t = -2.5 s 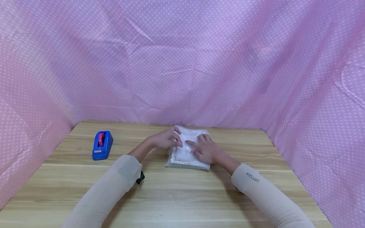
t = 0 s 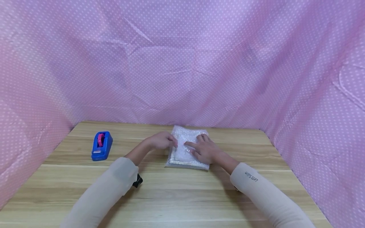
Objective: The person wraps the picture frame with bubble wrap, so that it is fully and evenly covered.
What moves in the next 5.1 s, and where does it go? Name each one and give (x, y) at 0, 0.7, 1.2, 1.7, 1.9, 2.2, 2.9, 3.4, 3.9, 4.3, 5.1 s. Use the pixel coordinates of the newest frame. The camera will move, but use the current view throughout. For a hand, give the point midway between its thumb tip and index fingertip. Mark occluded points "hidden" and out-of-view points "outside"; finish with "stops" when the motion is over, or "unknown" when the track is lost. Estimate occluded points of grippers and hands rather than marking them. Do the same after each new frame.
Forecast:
small strip of pink tape: (176, 146) (174, 135) (179, 141) (179, 143) (177, 138) (175, 136) (179, 134) (178, 140) (181, 146) (183, 148) (183, 144)
left hand: (174, 146) (174, 137) (179, 144) (178, 146) (177, 140) (174, 138) (179, 135) (178, 142) (181, 149) (182, 151) (182, 147)

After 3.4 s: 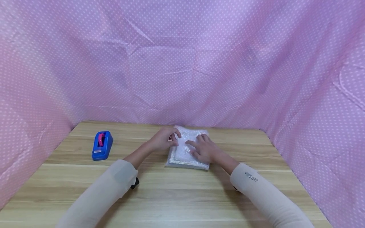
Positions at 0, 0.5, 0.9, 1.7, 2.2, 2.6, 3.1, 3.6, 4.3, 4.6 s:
small strip of pink tape: (179, 140) (181, 145) (183, 148) (183, 144) stops
left hand: (178, 142) (181, 149) (182, 151) (182, 147) (183, 144) (180, 148) stops

